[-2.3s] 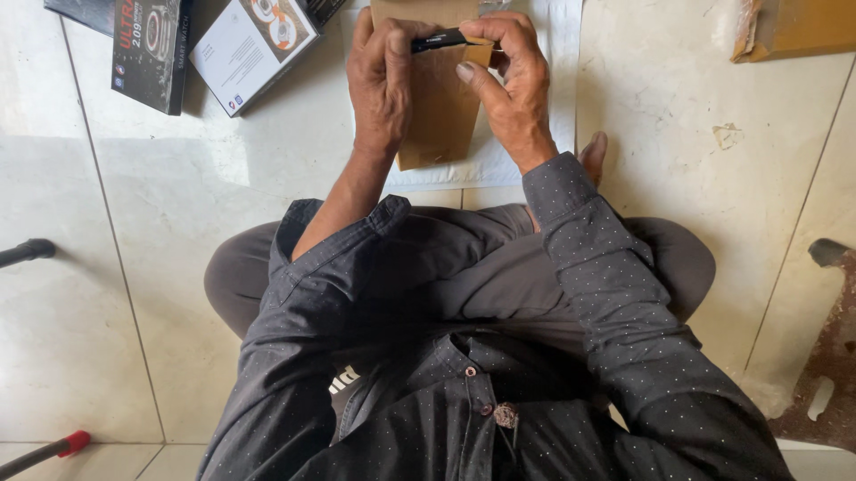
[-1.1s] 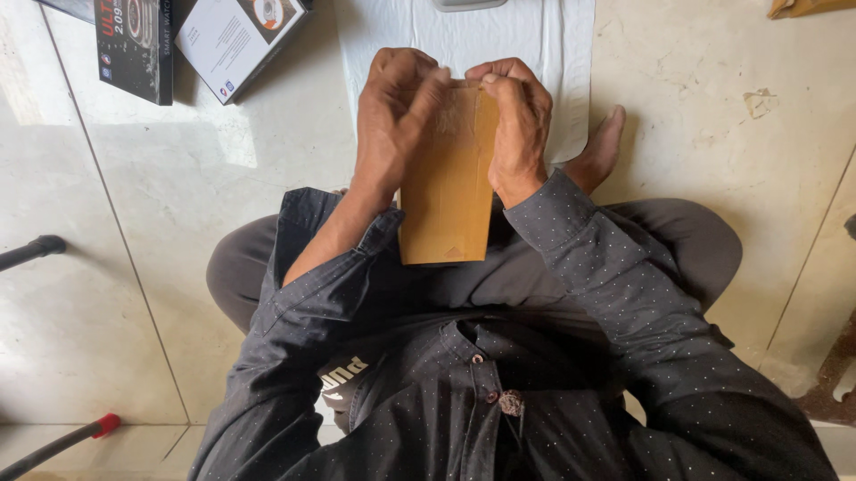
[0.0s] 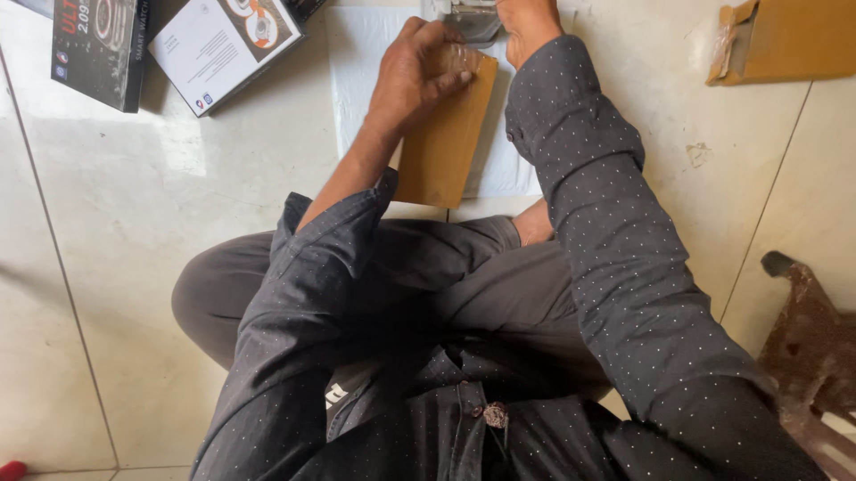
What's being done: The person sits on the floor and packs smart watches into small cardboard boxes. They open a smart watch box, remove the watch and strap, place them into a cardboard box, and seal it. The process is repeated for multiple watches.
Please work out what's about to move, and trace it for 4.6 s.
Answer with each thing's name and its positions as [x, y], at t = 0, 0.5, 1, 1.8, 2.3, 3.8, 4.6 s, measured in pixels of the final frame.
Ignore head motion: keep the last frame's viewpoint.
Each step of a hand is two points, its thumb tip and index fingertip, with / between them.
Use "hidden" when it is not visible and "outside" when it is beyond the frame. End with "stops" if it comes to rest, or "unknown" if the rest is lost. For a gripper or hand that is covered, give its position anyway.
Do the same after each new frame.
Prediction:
brown cardboard box: [444, 131] [444, 135] [448, 139] [425, 68] [468, 85] [473, 106] [469, 108]
strip of clear tape: hidden [469, 15] [461, 49] [428, 57] [465, 90] [462, 103] [465, 110]
left hand: [467, 79]/[456, 41] [458, 83]/[451, 40] [459, 79]/[451, 39] [432, 79]/[391, 54] [469, 109]/[441, 86] [479, 127]/[461, 58] [480, 61]/[439, 99]
right hand: outside outside/[491, 5] [474, 32]/[479, 51] [492, 59]/[508, 32] [473, 87]/[515, 18] [468, 106]/[516, 46] [462, 117]/[505, 51]

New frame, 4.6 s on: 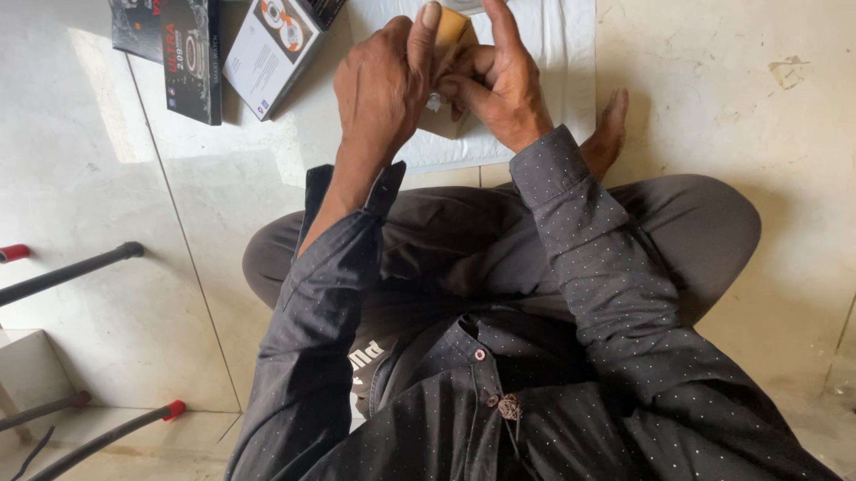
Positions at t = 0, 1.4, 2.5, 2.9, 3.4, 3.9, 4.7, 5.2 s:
brown cardboard box: [447, 67] [442, 81] [442, 76] [451, 58] [458, 63] [434, 70] [438, 63] [427, 62]
left hand: [439, 12]/[413, 61] [410, 59]/[361, 49] [379, 39]/[355, 50] [422, 65]/[366, 22] [395, 88]/[388, 33] [400, 95]/[394, 37] [447, 120]/[407, 20] [416, 121]/[395, 31]
right hand: [443, 77]/outside [500, 32]/[514, 26] [490, 34]/[516, 4] [489, 26]/outside [399, 139]/[415, 64] [414, 142]/[431, 43] [456, 113]/[464, 13] [456, 106]/[440, 40]

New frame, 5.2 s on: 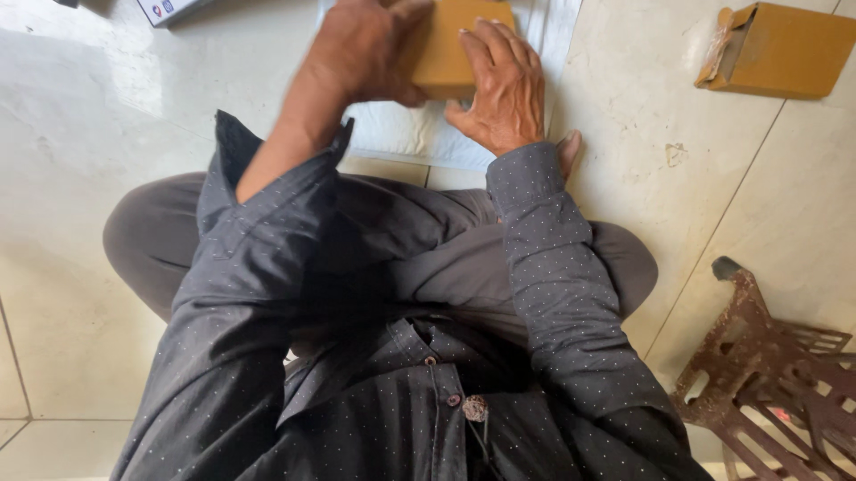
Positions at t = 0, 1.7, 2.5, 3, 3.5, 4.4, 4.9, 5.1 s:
left hand: [415, 101]/[422, 2] [447, 38]/[418, 3] [419, 76]/[416, 6] [438, 38]/outside [439, 17]/outside [432, 18]/[395, 3] [422, 16]/[393, 5] [424, 18]/[393, 5]
right hand: [454, 100]/[467, 31] [484, 17]/[510, 3] [415, 87]/[433, 25] [450, 44]/[516, 12] [459, 30]/[511, 15] [465, 31]/[506, 26] [486, 27]/[507, 24] [465, 31]/[508, 28]

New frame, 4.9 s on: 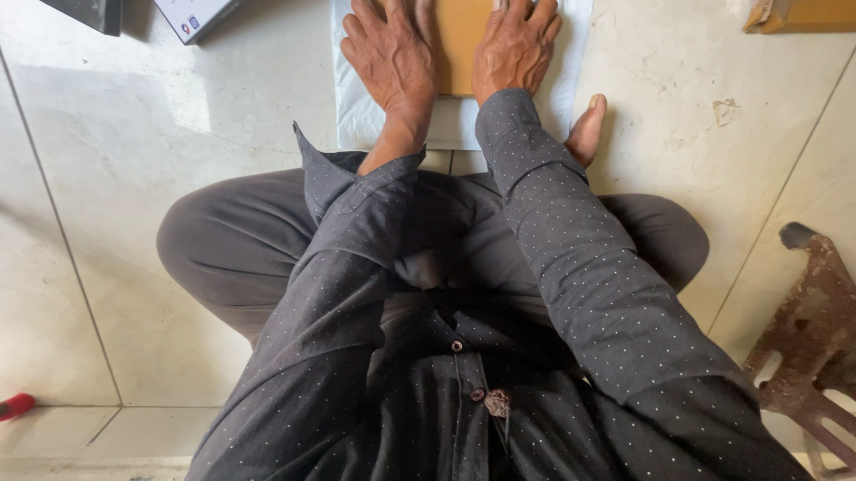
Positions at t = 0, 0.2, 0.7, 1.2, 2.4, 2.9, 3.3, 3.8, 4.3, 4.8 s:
brown cardboard box: [459, 47] [456, 48] [456, 54] [456, 44] [476, 74] [471, 49] [464, 68] [466, 58] [468, 63] [478, 80]
left hand: [424, 1]/outside [426, 4]/outside [421, 11]/outside [455, 29]/outside [437, 53]/[394, 44] [439, 31]/[408, 1] [441, 25]/[406, 15] [443, 21]/[411, 21] [453, 34]/[424, 2] [436, 140]/[450, 34]
right hand: [494, 3]/outside [471, 10]/[519, 0] [478, 11]/[515, 1] [485, 11]/outside [551, 51]/[554, 37] [491, 31]/[545, 12] [477, 33]/[524, 22] [506, 36]/[521, 24] [483, 61]/[532, 8] [501, 124]/[511, 37]

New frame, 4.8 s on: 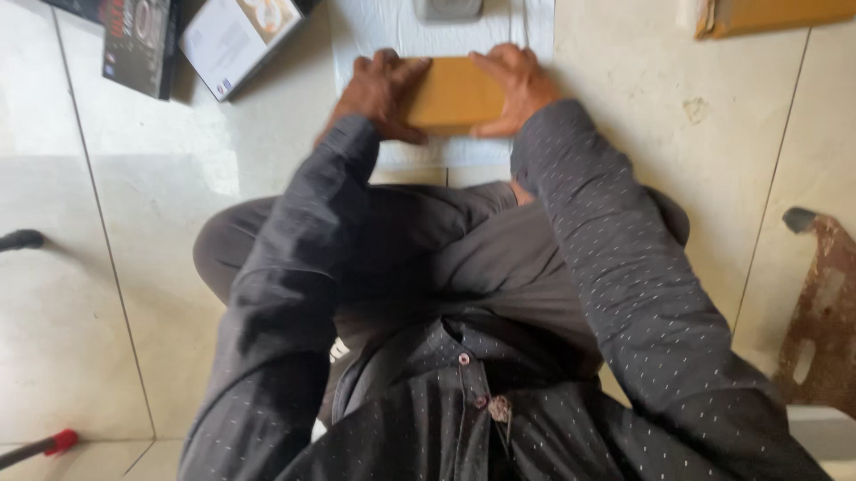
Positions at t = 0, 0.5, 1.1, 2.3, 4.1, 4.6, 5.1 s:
brown cardboard box: [452, 94] [462, 88] [460, 82] [435, 77] hidden hidden hidden
left hand: [421, 148]/[423, 58] [434, 116]/[421, 89] [429, 109]/[429, 77] [439, 143]/[395, 41] outside [442, 150]/[429, 119] [427, 115]/[403, 82]
right hand: [478, 130]/[476, 55] [451, 63]/[461, 64] [487, 51]/[496, 58] [460, 67]/[509, 35] [489, 58]/[495, 58] [483, 55]/[491, 52] [496, 54]/[504, 54]

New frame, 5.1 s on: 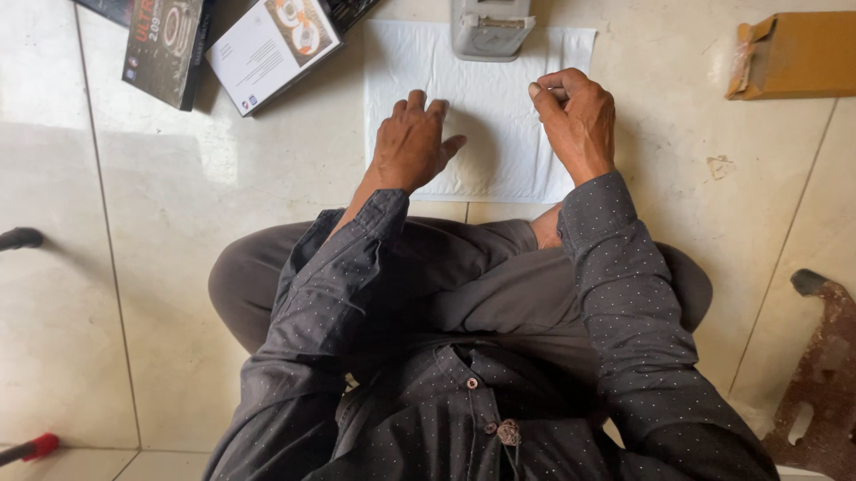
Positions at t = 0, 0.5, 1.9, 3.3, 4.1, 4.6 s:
printed smart watch box sleeve: [272, 49] [256, 50] [460, 119] [471, 132] [475, 126] [400, 109]
left hand: [458, 142]/[436, 107] [313, 66]/[247, 5] [473, 111]/[455, 117] [476, 103]/[462, 120] [494, 105]/[447, 57] [432, 110]/[359, 55]
right hand: [535, 90]/[542, 88] [522, 104]/[534, 99] [487, 136]/[474, 123] [475, 131]/[486, 94] [514, 119]/[483, 100] [500, 130]/[490, 122]

